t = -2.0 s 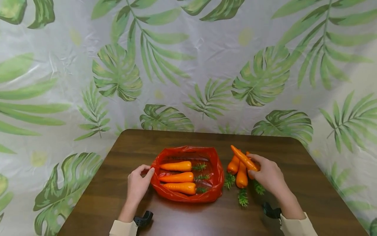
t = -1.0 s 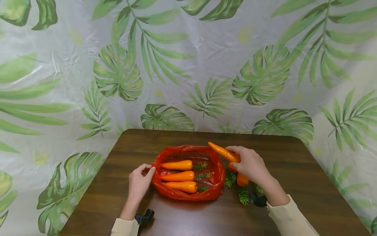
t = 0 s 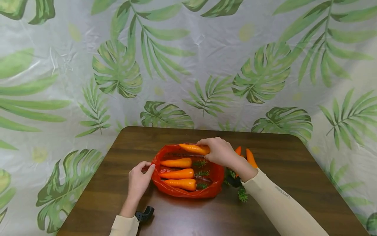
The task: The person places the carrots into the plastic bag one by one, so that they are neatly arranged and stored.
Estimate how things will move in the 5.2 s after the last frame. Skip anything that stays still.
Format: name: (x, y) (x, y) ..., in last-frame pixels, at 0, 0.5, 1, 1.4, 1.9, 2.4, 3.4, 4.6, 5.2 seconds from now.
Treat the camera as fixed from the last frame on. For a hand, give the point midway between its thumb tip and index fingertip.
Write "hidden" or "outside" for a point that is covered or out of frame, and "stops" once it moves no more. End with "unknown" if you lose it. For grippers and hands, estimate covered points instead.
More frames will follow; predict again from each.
slim orange carrot: (195, 149) (186, 152) (179, 153) (178, 155) (176, 157) (177, 158) (181, 157) stops
right hand: (203, 151) (196, 152) (188, 151) (186, 153) (184, 155) (185, 154) (197, 142) (242, 150) (252, 158)

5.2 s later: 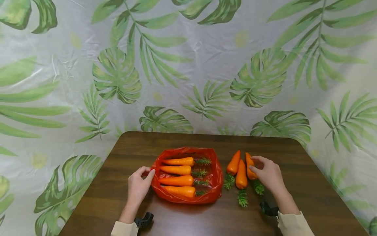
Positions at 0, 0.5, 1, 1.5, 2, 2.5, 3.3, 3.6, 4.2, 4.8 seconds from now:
orange carrot with leafy top: (250, 167) (250, 166) (251, 166) (254, 165) (252, 161) (251, 158) (237, 153) (227, 151) (208, 150) (190, 158)
right hand: (251, 161) (250, 165) (253, 166) (256, 166) (255, 163) (255, 161) (241, 157) (233, 155) (215, 153) (199, 159)

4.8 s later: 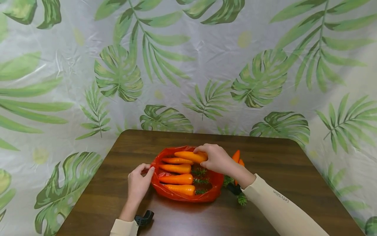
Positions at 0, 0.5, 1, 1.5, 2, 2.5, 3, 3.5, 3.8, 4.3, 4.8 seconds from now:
orange carrot with leafy top: (191, 157) (179, 159) (176, 162) stops
orange carrot with leafy top: (242, 164) (242, 164) (242, 164) (242, 164) (242, 164) (242, 164) (242, 164) (242, 164) (242, 164) (242, 164) (243, 176)
right hand: (199, 158) (189, 158) (184, 161) (181, 161) (183, 158) (194, 150) (210, 149) (224, 150) (231, 154) (238, 164) (238, 170)

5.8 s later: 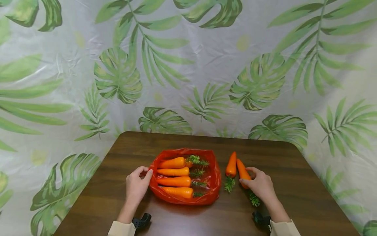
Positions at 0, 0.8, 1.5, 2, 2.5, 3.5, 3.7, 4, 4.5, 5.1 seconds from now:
orange carrot with leafy top: (243, 173) (242, 164) (234, 161) (227, 163) (215, 162) (188, 168) (183, 168) (176, 170) (173, 170) (170, 173)
right hand: (245, 173) (245, 167) (240, 167) (232, 167) (222, 166) (195, 170) (191, 170) (185, 171) (181, 170) (178, 172)

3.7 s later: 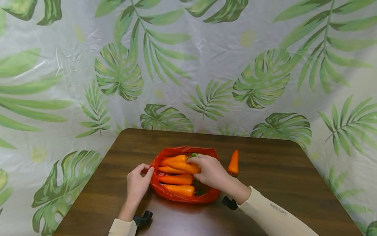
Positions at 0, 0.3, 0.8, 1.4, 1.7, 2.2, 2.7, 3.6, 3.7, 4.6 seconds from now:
orange carrot with leafy top: (185, 167) (178, 169) (174, 169) stops
right hand: (193, 168) (187, 169) (183, 169) (180, 170) (178, 170) (178, 168) (184, 159) (219, 150) (222, 151) (232, 159)

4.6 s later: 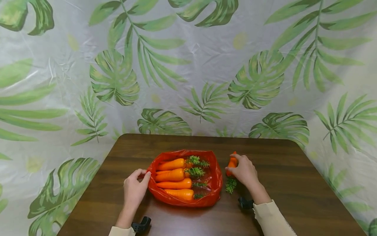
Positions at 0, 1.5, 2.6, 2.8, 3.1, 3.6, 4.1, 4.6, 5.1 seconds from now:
deep orange carrot: (232, 165) (228, 157) (225, 147) (223, 147) (216, 149) (198, 159) (186, 170) (175, 181) (170, 185)
right hand: (230, 160) (232, 160) (230, 150) (227, 150) (222, 151) (207, 161) (195, 172) (186, 182) (182, 186)

